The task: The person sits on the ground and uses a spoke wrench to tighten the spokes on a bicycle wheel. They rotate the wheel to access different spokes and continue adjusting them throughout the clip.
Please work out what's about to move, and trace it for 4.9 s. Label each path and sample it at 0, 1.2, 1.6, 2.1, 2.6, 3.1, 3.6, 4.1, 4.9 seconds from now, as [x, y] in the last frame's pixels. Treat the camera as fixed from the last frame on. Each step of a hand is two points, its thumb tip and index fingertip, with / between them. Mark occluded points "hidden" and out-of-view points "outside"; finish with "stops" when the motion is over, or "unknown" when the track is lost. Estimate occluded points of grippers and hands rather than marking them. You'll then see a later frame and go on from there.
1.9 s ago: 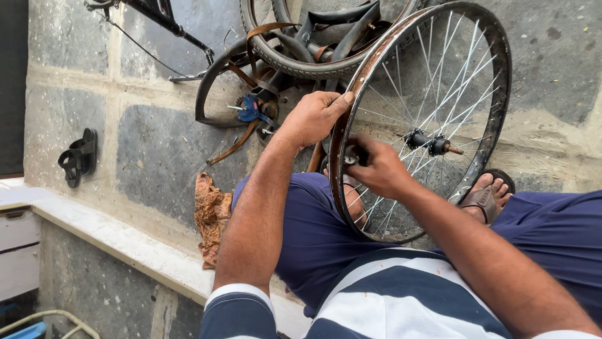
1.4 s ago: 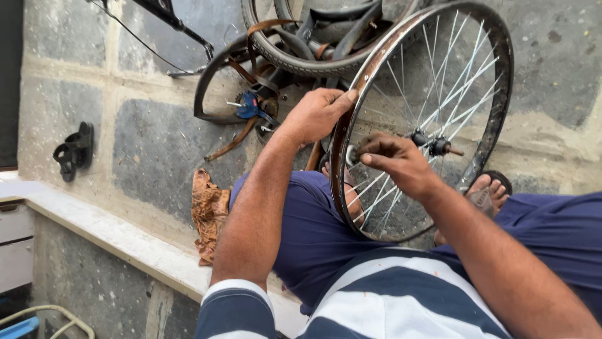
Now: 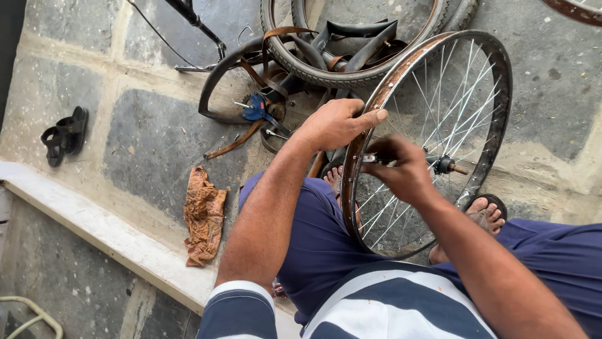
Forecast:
bicycle wheel with dark rusty rim: [428, 148] [439, 143] [441, 139] [440, 140] [438, 138] [440, 143] [433, 141] [431, 140] [427, 141]
small round metal spoke wrench: [370, 158] [371, 154] [370, 152] [371, 156] [369, 151] [371, 155] [365, 157] [383, 158] [373, 163]
left hand: [384, 113]/[359, 129] [390, 107]/[365, 125] [389, 105]/[363, 124] [390, 106]/[364, 125] [389, 106]/[362, 125] [392, 106]/[364, 125] [396, 93]/[374, 97] [374, 102]/[366, 122] [392, 112]/[364, 132]
right hand: [360, 165]/[367, 151] [366, 167]/[371, 148] [366, 165]/[373, 145] [365, 167]/[367, 143] [364, 163]/[367, 154] [366, 166]/[369, 144] [360, 173]/[364, 149] [377, 176]/[380, 163] [380, 164]/[375, 158]

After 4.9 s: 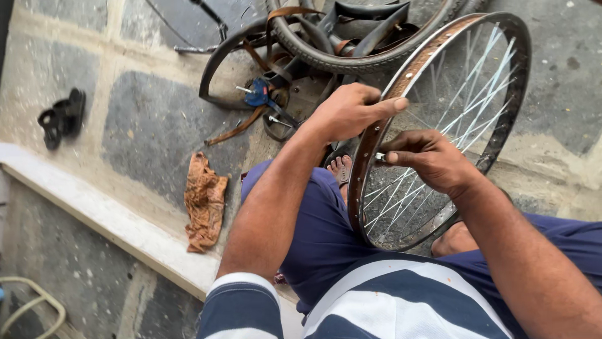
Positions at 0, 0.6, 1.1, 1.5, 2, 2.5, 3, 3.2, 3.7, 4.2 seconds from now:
bicycle wheel with dark rusty rim: [439, 135] [426, 136] [423, 143] [423, 146] [447, 136] [458, 133] stops
small round metal spoke wrench: [381, 156] [383, 158] [380, 165] [378, 165] [372, 155] [371, 151] [368, 155] [364, 155] [366, 150] [365, 150]
left hand: [403, 103]/[372, 124] [405, 104]/[378, 125] [401, 89]/[380, 123] [402, 94]/[383, 119] [399, 108]/[371, 118] [394, 105]/[377, 113] [391, 104]/[373, 114] stops
right hand: [388, 158]/[383, 151] [379, 168]/[377, 147] [389, 161]/[386, 155] [367, 171]/[362, 158] [373, 171]/[379, 161] [374, 163]/[371, 142] [378, 164]/[373, 141] [363, 166]/[364, 144] [372, 161]/[367, 138] [360, 162]/[365, 140]

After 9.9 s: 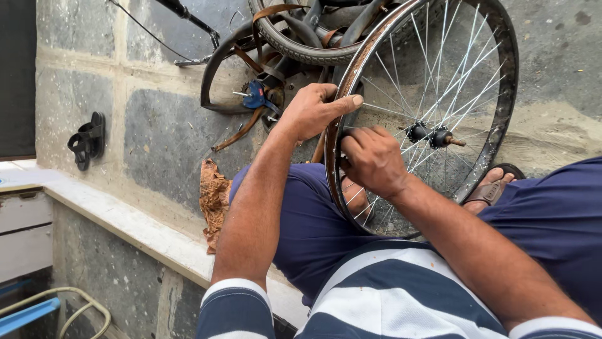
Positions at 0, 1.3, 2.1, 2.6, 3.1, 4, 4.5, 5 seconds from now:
small round metal spoke wrench: hidden [344, 147] [344, 152] [346, 153] [345, 153] [344, 154] [347, 153] [349, 163]
left hand: [359, 100]/[344, 112] [357, 103]/[344, 111] [357, 92]/[345, 109] [358, 90]/[342, 112] [358, 95]/[343, 112] [357, 95]/[344, 111] [358, 94]/[343, 112] [362, 91]/[346, 87]
right hand: [343, 159]/[346, 146] [343, 161]/[346, 143] [350, 155]/[348, 149] [346, 162]/[337, 142] [349, 159]/[349, 149] [350, 154]/[343, 148] [341, 158]/[343, 142] [345, 173]/[345, 159]

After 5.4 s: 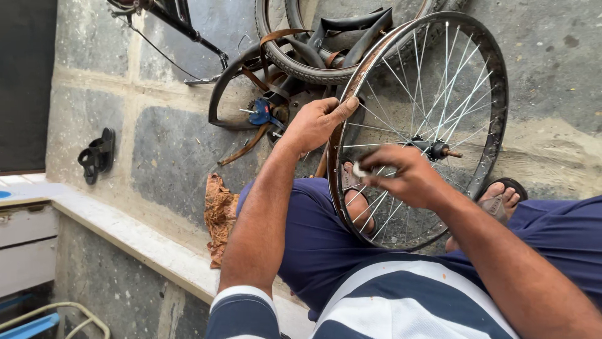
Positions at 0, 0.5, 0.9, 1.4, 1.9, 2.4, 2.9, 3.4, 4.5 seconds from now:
bicycle wheel with dark rusty rim: [420, 135] [423, 137] [425, 138] [429, 139] [436, 137] [433, 138] [429, 138] [429, 144] [426, 142]
small round metal spoke wrench: [360, 169] [356, 151] [359, 152] [358, 151] [357, 150] stops
left hand: [356, 101]/[347, 119] [366, 106]/[348, 127] [367, 108]/[348, 127] [368, 107]/[350, 125] [365, 103]/[351, 123] [364, 100]/[347, 120] [364, 100]/[348, 119] [352, 91]/[348, 112] [352, 92]/[347, 113]
right hand: [365, 179]/[360, 168] [360, 155]/[355, 147] [354, 164]/[354, 146] [353, 163]/[358, 148] [353, 159]/[356, 136] [347, 160]/[350, 151] [356, 165]/[361, 144] [348, 166]/[350, 145] [351, 161]/[349, 137]

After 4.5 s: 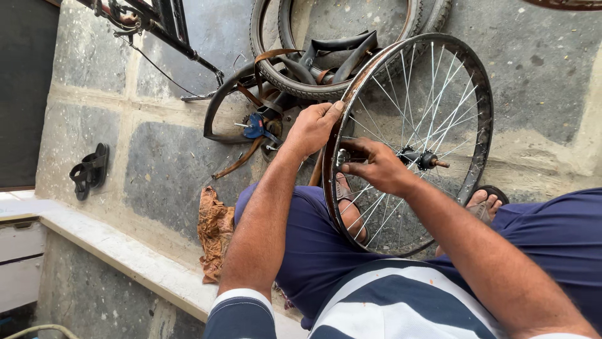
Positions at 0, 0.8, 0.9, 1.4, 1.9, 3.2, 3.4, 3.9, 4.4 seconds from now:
bicycle wheel with dark rusty rim: [410, 148] [456, 146] [494, 125] [500, 89] [552, 62] outside outside outside outside
small round metal spoke wrench: [342, 158] [510, 110] [589, 112] hidden hidden hidden hidden outside outside
left hand: [340, 102]/[337, 123] [445, 136]/[435, 98] [474, 139]/[472, 93] [539, 66]/[462, 50] outside/[519, 6] [552, 126]/[528, 135] outside/[584, 131] [409, 209]/[401, 206] [487, 183]/[486, 156]
right hand: [341, 167]/[339, 145] [514, 93]/[528, 94] [576, 74]/[592, 78] outside [557, 214]/[564, 213] [533, 234]/[579, 228] [580, 209]/outside outside outside

